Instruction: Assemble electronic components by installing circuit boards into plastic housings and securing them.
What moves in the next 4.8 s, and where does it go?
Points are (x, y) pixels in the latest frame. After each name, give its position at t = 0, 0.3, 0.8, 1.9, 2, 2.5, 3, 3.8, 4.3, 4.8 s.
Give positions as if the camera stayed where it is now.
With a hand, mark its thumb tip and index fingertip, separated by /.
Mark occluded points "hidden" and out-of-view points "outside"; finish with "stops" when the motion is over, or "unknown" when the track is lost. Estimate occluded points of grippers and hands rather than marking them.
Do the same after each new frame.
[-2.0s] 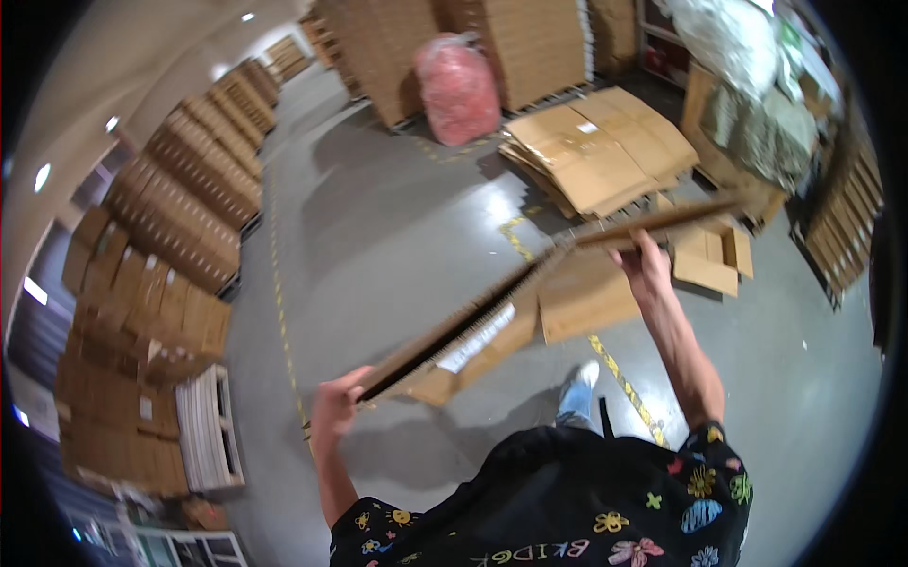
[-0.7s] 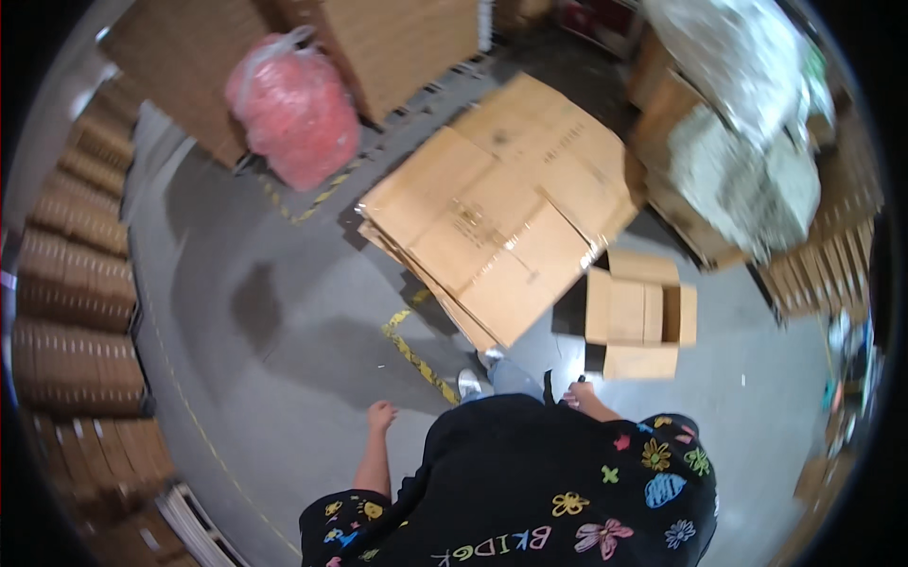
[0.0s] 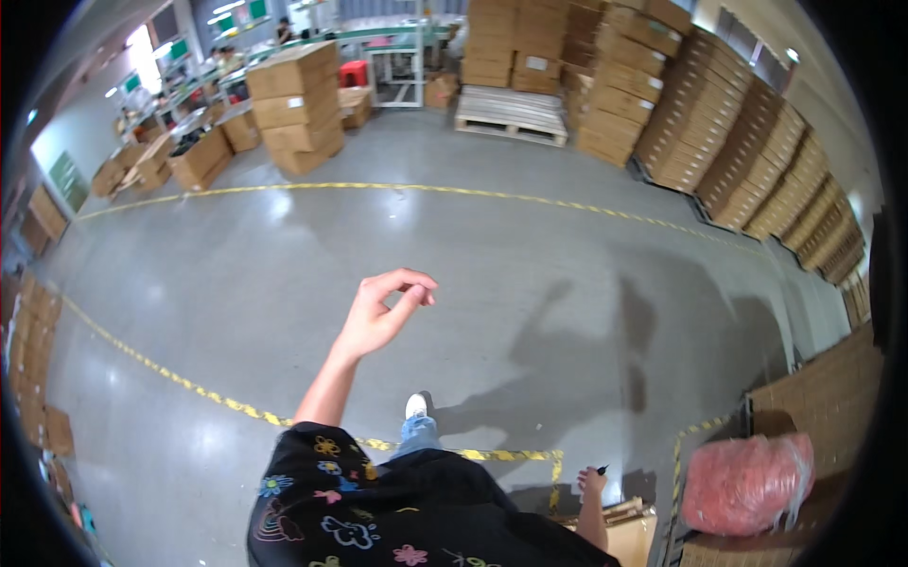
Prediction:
taped cardboard box: (292, 71) (292, 71) (292, 71) (292, 71) (292, 71) (287, 76) (286, 77) (293, 73) (299, 68) (308, 85)
small black box cutter: (600, 471) (544, 428) (479, 319) (339, 101) (333, 93) (321, 83) (309, 73) (258, 74) (273, 66) (313, 76)
left hand: (422, 291)/(433, 292) (384, 295)/(396, 293) (364, 287)/(369, 292) (260, 160)/(263, 163) (262, 150)/(264, 153) (258, 88)/(246, 93) (254, 82)/(251, 85) (270, 99)/(274, 99) (288, 85)/(292, 86) (300, 77)/(299, 79)
right hand: (586, 470)/(584, 471) (531, 430)/(528, 433) (471, 324)/(472, 329) (329, 104)/(330, 107) (325, 93)/(326, 95) (320, 70)/(329, 70) (310, 74)/(316, 78) (263, 74)/(268, 77) (277, 65)/(273, 71) (317, 76)/(313, 87)

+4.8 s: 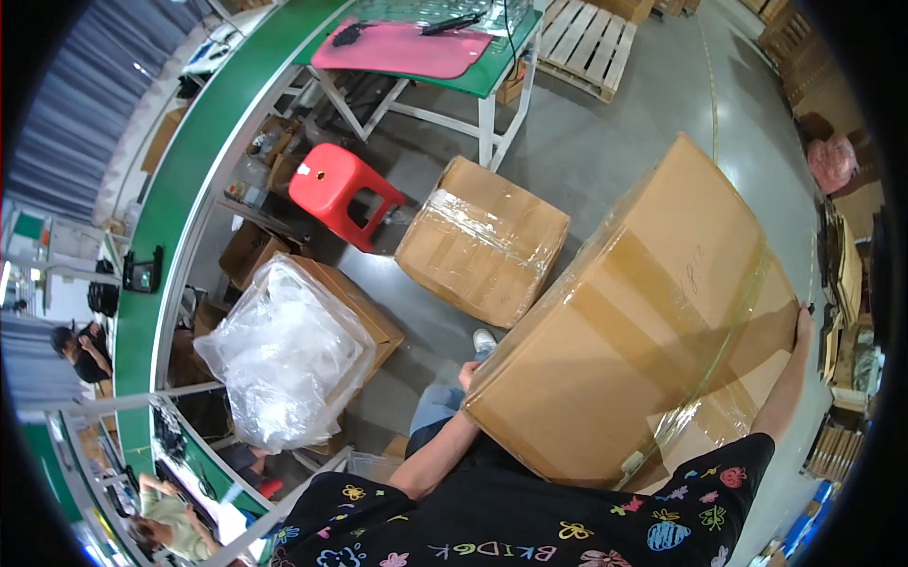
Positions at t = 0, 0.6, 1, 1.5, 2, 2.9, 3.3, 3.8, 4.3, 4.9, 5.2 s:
taped cardboard box: (645, 333) (588, 309) (487, 220) (476, 214) (487, 223) stops
taped cardboard box of black housings: (706, 388) (706, 388) (706, 388) (706, 388) (706, 388) (687, 339) (683, 353) (671, 360) (671, 376) (679, 373) (681, 382)
small black box cutter: (809, 308) (799, 299) (610, 184) (531, 354) (484, 372) (727, 458) (694, 493) (753, 424) (787, 389) (802, 391) (821, 417)
left hand: (476, 359)/(489, 365) (405, 302)/(421, 298) (386, 278)/(405, 281) (386, 258)/(399, 271) (434, 254)/(431, 261) (549, 343)/(545, 346) (534, 305)/(533, 320) (578, 340)/(588, 342) (573, 353)/(577, 361) (588, 341)/(600, 353) (580, 352)/(593, 364)
right hand: (800, 299)/(797, 313) (793, 310)/(800, 328) (587, 169)/(601, 179) (520, 339)/(522, 350) (479, 367)/(488, 368) (735, 448)/(734, 460) (705, 480)/(692, 491) (750, 411)/(758, 417) (782, 380)/(797, 376) (794, 384)/(787, 396) (812, 407)/(805, 420)

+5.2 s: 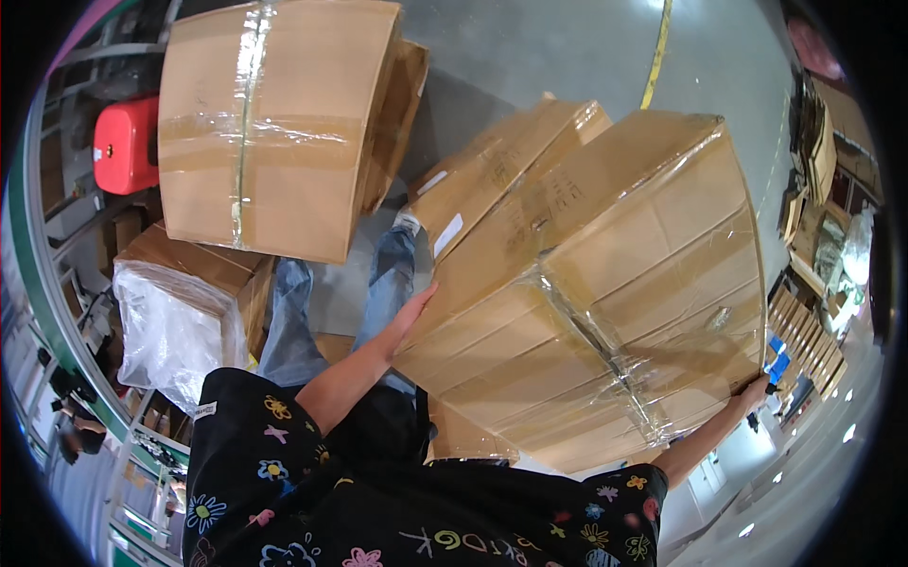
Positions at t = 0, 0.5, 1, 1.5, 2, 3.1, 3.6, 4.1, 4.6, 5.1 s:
taped cardboard box of black housings: (596, 305) (539, 265) (267, 118) (319, 85) (374, 91) (266, 120) (292, 125) stops
small black box cutter: (770, 387) (790, 417) (454, 75) (439, 157) (460, 223) (327, 289) (410, 231) (494, 171) (369, 155) (198, 142)
left hand: (437, 283)/(460, 293) (308, 284)/(339, 284) (137, 267)/(154, 243) (119, 290)/(125, 274) (77, 246)/(82, 234) (119, 110)/(149, 66) (101, 99)/(119, 87) (79, 108)/(91, 103) (101, 58)/(115, 55) (150, 15)/(166, 23)
right hand: (764, 370)/(754, 373) (790, 391)/(784, 382) (428, 71)/(470, 56) (425, 150)/(476, 132) (442, 211)/(485, 216) (325, 281)/(350, 314) (398, 206)/(401, 233) (467, 154)/(494, 171) (351, 147)/(378, 160) (181, 142)/(202, 148)

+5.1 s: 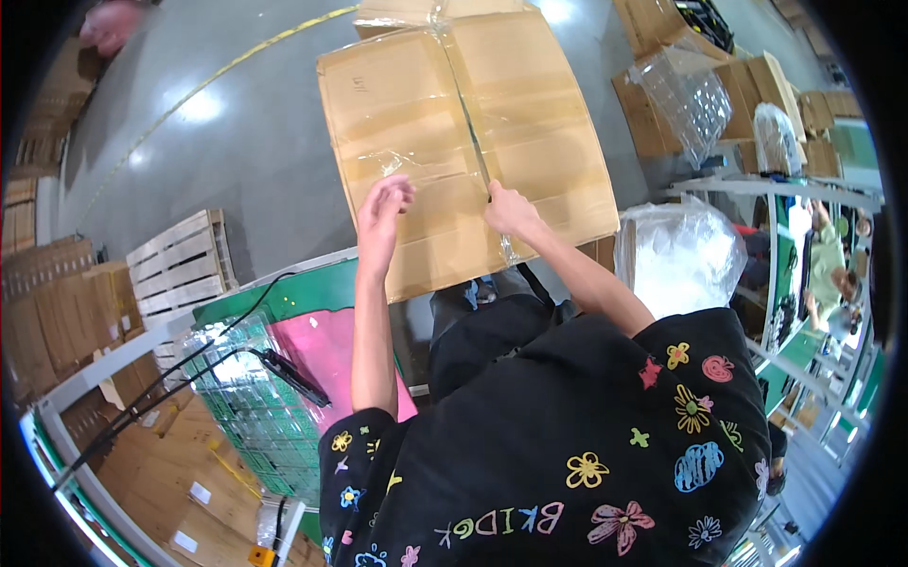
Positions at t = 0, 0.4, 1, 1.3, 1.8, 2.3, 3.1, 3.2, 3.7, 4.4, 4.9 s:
small black box cutter: (491, 197) (468, 112) (471, 132) (472, 142) (478, 138) (470, 132) (477, 132) (478, 122) (476, 155) (520, 268) (513, 286)
left hand: (398, 192)/(404, 182) (420, 253)/(426, 244) (412, 269)/(417, 259) (448, 228)/(456, 218) (424, 267)/(423, 252) (430, 275)/(430, 256) (432, 273)/(432, 257) (433, 275)/(434, 259) (431, 274)/(432, 258) (490, 240)/(499, 226) (500, 242)/(487, 239)
right hand: (493, 208)/(495, 197) (468, 113)/(481, 109) (483, 142)/(475, 129) (484, 158)/(477, 144) (477, 145)/(482, 140) (482, 142)/(476, 118) (479, 145)/(481, 136) (480, 135)/(483, 125) (484, 167)/(480, 150) (524, 275)/(525, 259) (509, 293)/(513, 279)

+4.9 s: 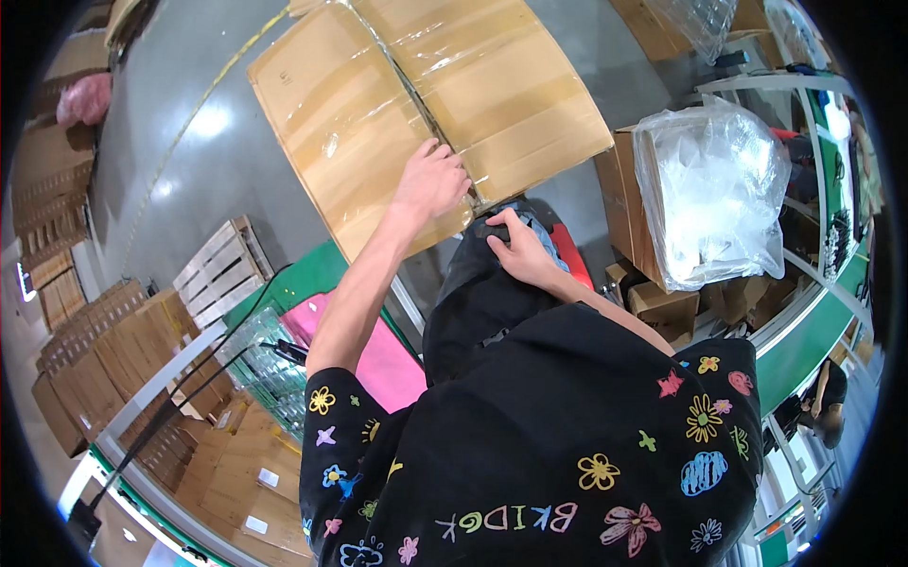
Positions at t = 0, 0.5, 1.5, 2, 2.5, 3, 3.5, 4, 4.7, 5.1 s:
taped cardboard box of black housings: (426, 111) (426, 110) (396, 113) (396, 98) (411, 96) (410, 93) (412, 101) (419, 97) (380, 150) (421, 95)
small black box cutter: (495, 228) (472, 231) (455, 195) (524, 157) (616, 70) (629, 74) (583, 72) (456, 42) (480, 152) (422, 56)
left hand: (466, 183)/(454, 183) (464, 188)/(453, 186) (324, 243)/(306, 229) (397, 238)/(367, 219) (351, 285)/(359, 292) (328, 290)/(342, 272) (386, 272)/(409, 263) (418, 327)/(433, 319) (384, 380)/(392, 374) (429, 394)/(433, 387)
right hand: (491, 237)/(493, 220) (465, 233)/(471, 233) (464, 198)/(459, 183) (538, 168)/(551, 148) (609, 76)/(619, 73) (618, 74)/(629, 67) (582, 75)/(585, 59) (455, 45)/(462, 36) (479, 165)/(481, 159) (422, 65)/(435, 51)

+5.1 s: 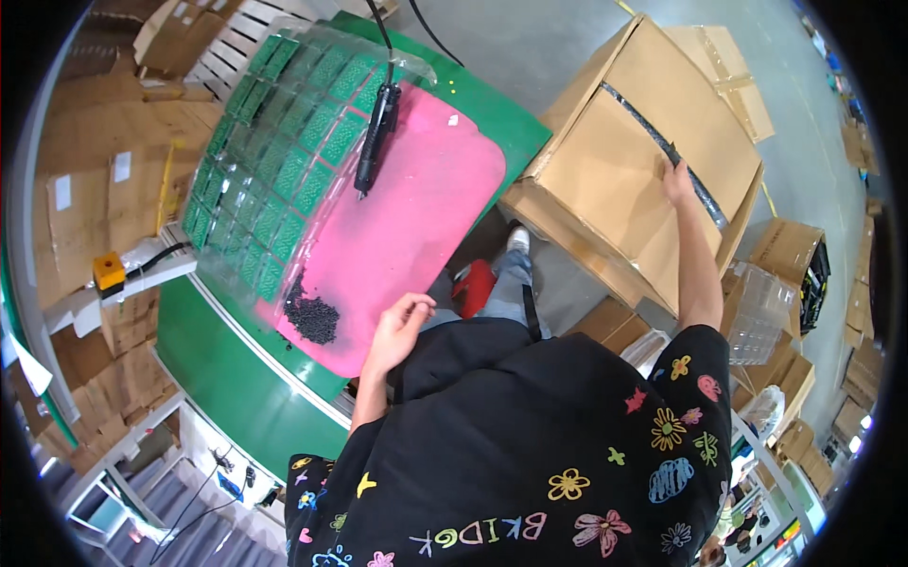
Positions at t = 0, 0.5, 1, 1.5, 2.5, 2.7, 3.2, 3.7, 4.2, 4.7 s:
taped cardboard box of black housings: (645, 163) (636, 195) (628, 174) (622, 146) (601, 155) (614, 147) (648, 110) stops
small black box cutter: (672, 156) (635, 306) (706, 297) (698, 265) (708, 231) (795, 224) (492, 172) (420, 243) (409, 250) (386, 349)
red plastic stool: (474, 286) (474, 286) (474, 286) (474, 286) (474, 286) (474, 286) (474, 286) (514, 347) hidden hidden
left hand: (422, 305)/(430, 303) (491, 308)/(510, 302) (549, 199)/(540, 204) (549, 135)/(537, 133) (550, 174)/(536, 185) (531, 202)/(529, 206) (441, 276)/(450, 281) (493, 359)/(489, 385) (445, 334)/(440, 335) (397, 365)/(379, 352)
right hand: (668, 158)/(676, 163) (635, 312)/(641, 307) (700, 287)/(706, 302) (686, 261)/(685, 263) (710, 218)/(698, 214) (804, 217)/(797, 213) (481, 186)/(496, 180) (410, 240)/(404, 238) (402, 247)/(394, 247) (388, 372)/(361, 350)

